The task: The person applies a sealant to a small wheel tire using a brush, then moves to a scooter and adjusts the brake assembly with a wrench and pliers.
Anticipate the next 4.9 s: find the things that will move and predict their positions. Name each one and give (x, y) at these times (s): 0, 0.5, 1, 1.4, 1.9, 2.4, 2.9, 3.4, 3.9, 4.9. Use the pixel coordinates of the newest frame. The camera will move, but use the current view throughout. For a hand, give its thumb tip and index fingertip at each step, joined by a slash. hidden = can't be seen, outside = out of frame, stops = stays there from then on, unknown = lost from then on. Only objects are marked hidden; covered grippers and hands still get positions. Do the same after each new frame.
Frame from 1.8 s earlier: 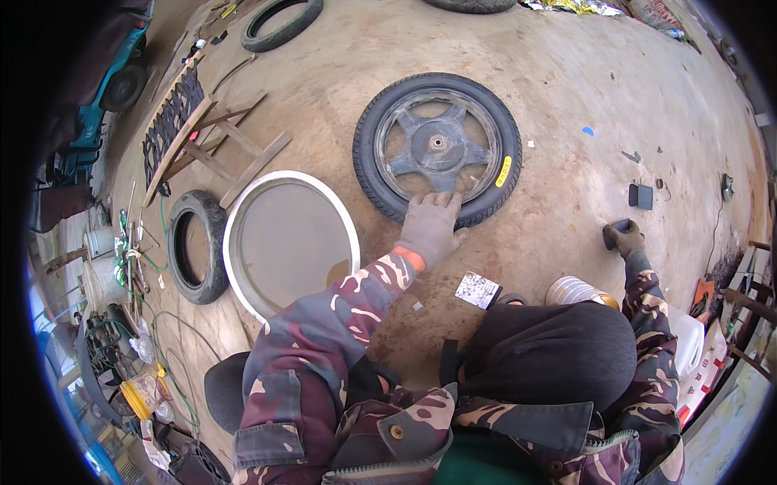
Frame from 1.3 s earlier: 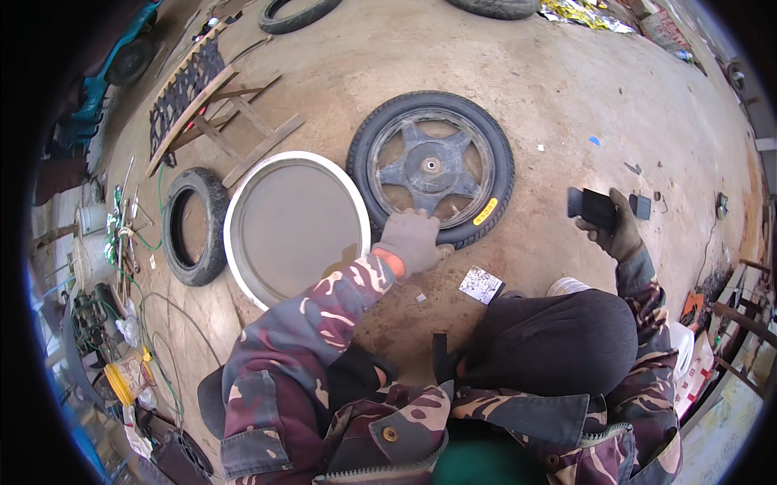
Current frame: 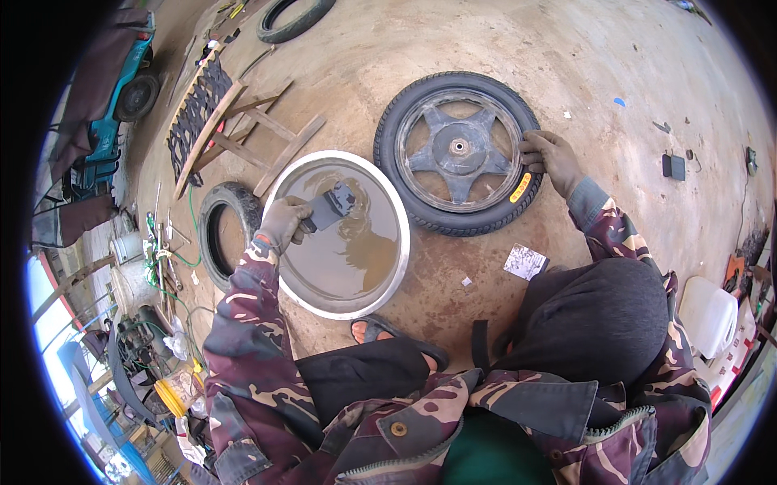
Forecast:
black plastic scoop: (328, 207) (351, 152) (365, 127) (344, 119) (321, 232) (340, 142) (375, 86) (301, 196) (300, 226) (314, 224)
left hand: (310, 208)/(311, 212) (332, 150)/(332, 155) (350, 127)/(345, 129) (325, 125)/(324, 129) (308, 229)/(307, 230) (319, 143)/(320, 149) (358, 88)/(351, 92) (282, 196)/(282, 199) (282, 229)/(282, 231) (296, 226)/(296, 229)
right hand: (530, 135)/(524, 136) (525, 138)/(520, 140) (525, 139)/(519, 142) (526, 138)/(519, 141) (524, 137)/(519, 139) (524, 142)/(519, 143) (524, 144)/(518, 144) (522, 140)/(519, 137) (502, 125)/(503, 80) (449, 237)/(424, 192)

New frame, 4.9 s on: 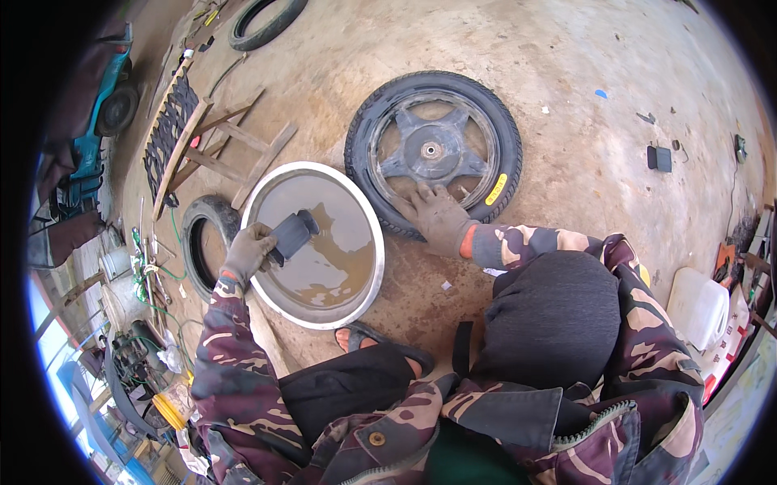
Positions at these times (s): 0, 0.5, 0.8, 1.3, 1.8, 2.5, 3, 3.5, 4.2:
small spoked wheel with black tire: (432, 154) (438, 154) (439, 152) (442, 154) (440, 150) (438, 132) (437, 133) (439, 137) (444, 137)
black plastic scoop: (291, 234) (286, 235) (284, 235) (283, 237) (286, 236) (290, 237) (289, 235) (288, 266) (286, 276)
left hand: (274, 238)/(274, 240) (268, 239)/(270, 239) (266, 238)/(268, 241) (266, 240)/(266, 242) (268, 239)/(268, 243) (272, 239)/(273, 242) (271, 238)/(272, 241) (269, 271)/(271, 274) (268, 282)/(269, 285)
right hand: (427, 241)/(399, 197) (436, 242)/(407, 195) (430, 245)/(411, 197) (439, 246)/(414, 202) (430, 242)/(411, 201) (412, 215)/(404, 175) (434, 130)/(442, 100) (437, 50)/(454, 62) (463, 52)/(448, 43)

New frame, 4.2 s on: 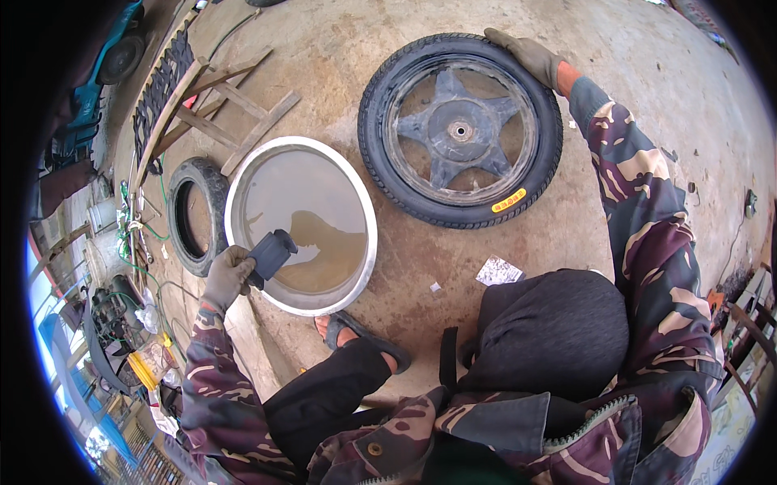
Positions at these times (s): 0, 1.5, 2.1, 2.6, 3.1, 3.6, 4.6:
small spoked wheel with black tire: (460, 131) (490, 129) (493, 130) (491, 131) (491, 133) (491, 134) (454, 112)
black plastic scoop: (271, 255) (267, 244) (267, 244) (268, 240) (269, 240) (269, 242) (275, 230)
left hand: (251, 259)/(252, 262) (247, 247)/(248, 249) (247, 248)/(248, 249) (248, 243)/(249, 245) (250, 241)/(248, 244) (249, 245)/(249, 247) (255, 235)/(254, 235)
right hand: (499, 45)/(484, 32) (569, 76)/(560, 69) (572, 71)/(557, 84) (570, 70)/(555, 87) (567, 69)/(552, 90) (562, 68)/(550, 89) (486, 116)/(502, 23)

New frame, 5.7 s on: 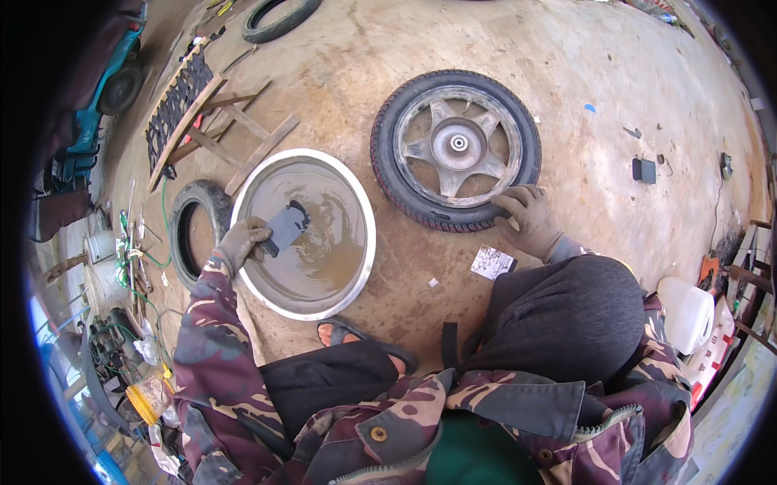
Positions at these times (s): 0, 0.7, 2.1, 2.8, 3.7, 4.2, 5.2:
black plastic scoop: (285, 227) (348, 143) (284, 205) (327, 171) (367, 109) (327, 175) (353, 132)
left hand: (269, 230)/(271, 232) (332, 143)/(329, 148) (272, 211)/(272, 214) (308, 177)/(310, 182) (352, 111)/(350, 117) (306, 174)/(305, 179) (332, 132)/(330, 138)
right hand: (503, 220)/(496, 199) (507, 218)/(507, 201) (511, 205)/(513, 210) stops

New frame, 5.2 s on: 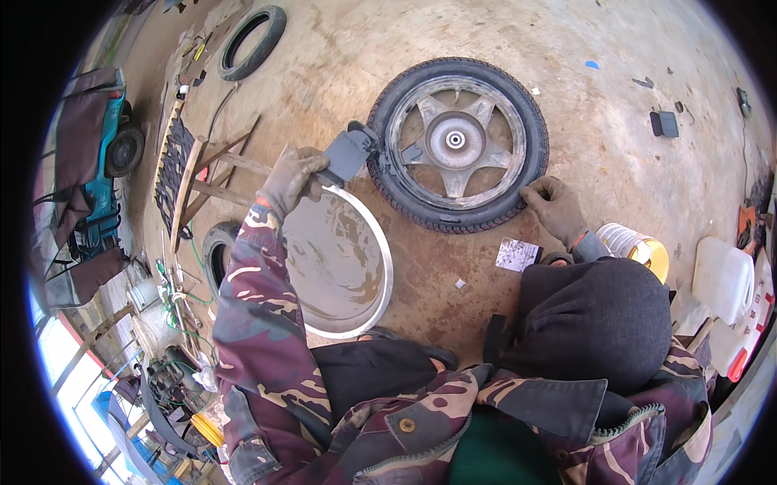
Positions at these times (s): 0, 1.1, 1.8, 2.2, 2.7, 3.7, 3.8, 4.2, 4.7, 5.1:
black plastic scoop: (347, 153) (296, 183) (294, 186) stops
left hand: (325, 159)/(326, 164) (280, 194)/(284, 198) (280, 197)/(284, 200) (279, 197)/(283, 201) (280, 196)/(284, 201) (284, 197)/(288, 202) stops
right hand: (525, 191)/(529, 195) (469, 223)/(443, 189) (460, 230)/(442, 190) (463, 230)/(444, 188) (463, 230)/(445, 189) (475, 223)/(449, 191) stops

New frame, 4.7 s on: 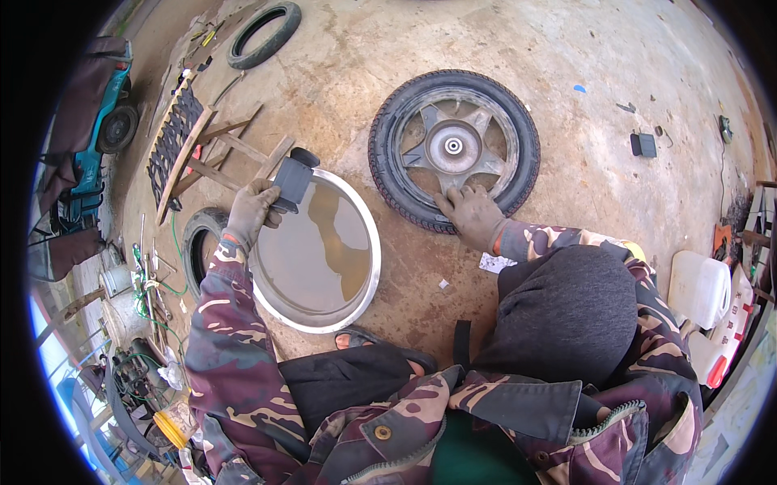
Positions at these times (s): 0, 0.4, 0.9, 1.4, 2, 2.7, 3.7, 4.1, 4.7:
small spoked wheel with black tire: (454, 149) (454, 149) (453, 149) (452, 149) (449, 146) (451, 142) (452, 141) (435, 143) (440, 140)
black plastic scoop: (293, 178) (293, 178) (292, 179) (293, 180) (288, 181) (286, 180) (317, 141) (314, 135) (313, 129)
left hand: (277, 186)/(279, 193) (278, 186)/(281, 192) (277, 186)/(280, 192) (277, 187)/(278, 192) (274, 188)/(276, 193) (270, 188)/(273, 191) (328, 154)/(336, 152) (319, 148)/(328, 147) (313, 146)/(322, 138)
right hand: (463, 225)/(439, 194) (463, 225)/(440, 194) (461, 224)/(438, 192) (450, 230)/(435, 193) (443, 237)/(430, 190) (435, 231)/(429, 184) (443, 232)/(431, 185) (457, 180)/(463, 158) (516, 73)/(500, 89)

